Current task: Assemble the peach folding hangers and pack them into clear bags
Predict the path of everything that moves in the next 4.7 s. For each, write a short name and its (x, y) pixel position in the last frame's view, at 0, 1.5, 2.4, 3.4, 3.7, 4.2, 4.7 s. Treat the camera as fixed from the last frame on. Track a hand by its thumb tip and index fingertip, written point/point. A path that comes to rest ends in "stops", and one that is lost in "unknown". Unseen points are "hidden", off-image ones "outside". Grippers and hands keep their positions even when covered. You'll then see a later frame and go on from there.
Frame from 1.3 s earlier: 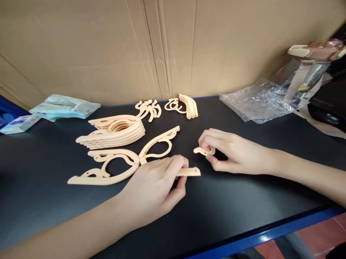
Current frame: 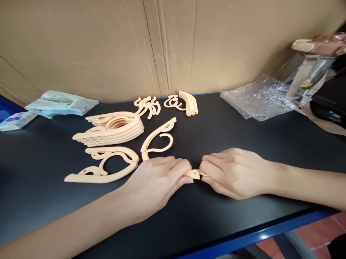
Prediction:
peach folding hanger: (151, 153) (178, 152) (180, 157) (186, 151) (186, 151) (186, 157) (185, 158)
small peach hanger clip: (202, 173) (202, 172) (193, 173) (194, 143) (194, 144) (191, 148) (190, 148)
left hand: (190, 172)/(182, 183) (188, 184)/(199, 187) (175, 156)/(178, 149) (167, 162)/(186, 161) (165, 155)/(179, 147) (172, 159)/(182, 154) (168, 165)/(183, 157)
right hand: (204, 174)/(210, 178) (210, 215)/(208, 180) (209, 195)/(201, 190) (206, 143)/(201, 145) (204, 145)/(200, 146) (201, 156)/(195, 145) (198, 169)/(194, 145)

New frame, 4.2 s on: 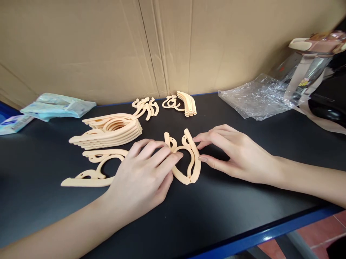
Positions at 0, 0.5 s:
left hand: (171, 161)/(181, 156) (166, 167)/(182, 158)
right hand: (200, 157)/(194, 146) (197, 171)/(193, 146)

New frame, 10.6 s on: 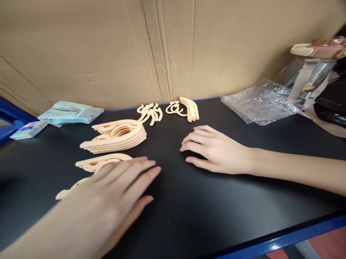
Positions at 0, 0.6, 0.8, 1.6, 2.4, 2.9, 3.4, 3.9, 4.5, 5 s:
pair of small peach hanger clips: (149, 114) (149, 114) (144, 117) (142, 117) (183, 155) (185, 158) (182, 158) stops
peach hanger hook: (180, 111) (180, 111) (180, 111) (180, 111) (180, 111) (180, 111) (180, 111) (175, 108) (169, 107) (196, 144)
left hand: (149, 194)/(158, 170) (185, 188)/(193, 174) (184, 188)/(193, 174) (182, 190)/(192, 176) (180, 181)/(176, 188) (179, 177)/(186, 161) (176, 173)/(185, 164) (183, 181)/(189, 167) (185, 185)/(191, 167) (185, 183)/(189, 163)
right hand: (187, 159)/(183, 152) (151, 122)/(147, 114) (155, 114)/(138, 114) (141, 110)/(144, 115) (191, 166)/(189, 161) (201, 165)/(188, 159) (192, 126)/(185, 127) (172, 110)/(175, 110) (176, 110)/(179, 115) (203, 149)/(206, 155)

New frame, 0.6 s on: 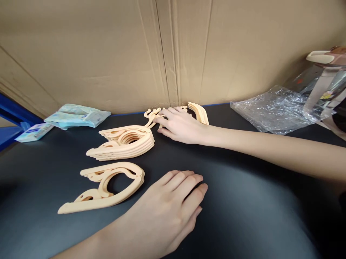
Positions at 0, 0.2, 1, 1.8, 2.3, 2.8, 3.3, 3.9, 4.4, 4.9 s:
pair of small peach hanger clips: (154, 119) (152, 123) (151, 123) (195, 167) (199, 170) (196, 170) stops
peach hanger hook: (188, 116) (188, 116) (188, 116) (188, 116) (188, 116) (188, 116) (184, 114) (180, 113) (210, 154) (211, 165)
left hand: (202, 206)/(207, 188) (200, 207)/(207, 188) (198, 208)/(207, 191) (197, 199)/(190, 206) (194, 192)/(200, 174) (190, 189)/(199, 177) (200, 199)/(204, 182) (202, 204)/(206, 180) (202, 201)/(204, 177) (201, 201)/(202, 175)
right hand: (160, 128)/(155, 120) (164, 120)/(146, 119) (151, 116)/(153, 120) (206, 180)/(202, 174) (218, 180)/(202, 171) (207, 136)/(198, 136) (181, 116)/(184, 115) (187, 117)/(190, 122) (218, 161)/(221, 167) (189, 118)/(194, 117)

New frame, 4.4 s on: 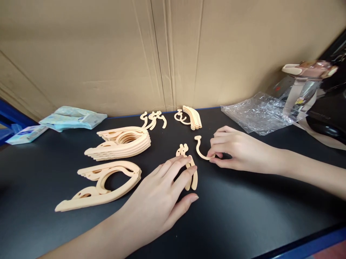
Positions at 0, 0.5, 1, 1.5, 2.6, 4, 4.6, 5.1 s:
peach hanger hook: (202, 152) (203, 161) stops
peach hanger hook: (181, 117) (181, 117) (171, 118) (170, 121) (166, 116) (172, 121) stops
curved peach hanger arm: (194, 116) hidden hidden hidden hidden (192, 112) (192, 112) (200, 124)
right hand: (209, 157)/(212, 163) (183, 120)/(188, 119) (174, 118)/(178, 119) (173, 122)/(177, 124) (169, 121)/(172, 120) (184, 114)/(198, 116) (189, 116)/(197, 118) (197, 126)/(214, 126)

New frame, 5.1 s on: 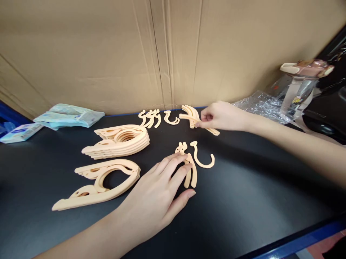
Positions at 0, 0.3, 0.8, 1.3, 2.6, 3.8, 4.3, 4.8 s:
pair of small peach hanger clips: (189, 165) (189, 165) (189, 165) (189, 165) (189, 165) (189, 165) (189, 165) (194, 170)
curved peach hanger arm: (199, 122) (192, 136) (191, 140) (191, 140) (191, 140) (191, 140) (188, 143) (189, 144)
curved peach hanger arm: (195, 113) (195, 113) (195, 113) (196, 116) (224, 134) (189, 138) stops
right hand: (196, 124)/(212, 125) (192, 140)/(204, 139) (203, 121)/(198, 119) (204, 124)/(197, 121) (227, 136)/(223, 137) (203, 147)/(191, 143) (202, 152)/(195, 147) (205, 144)/(196, 144)

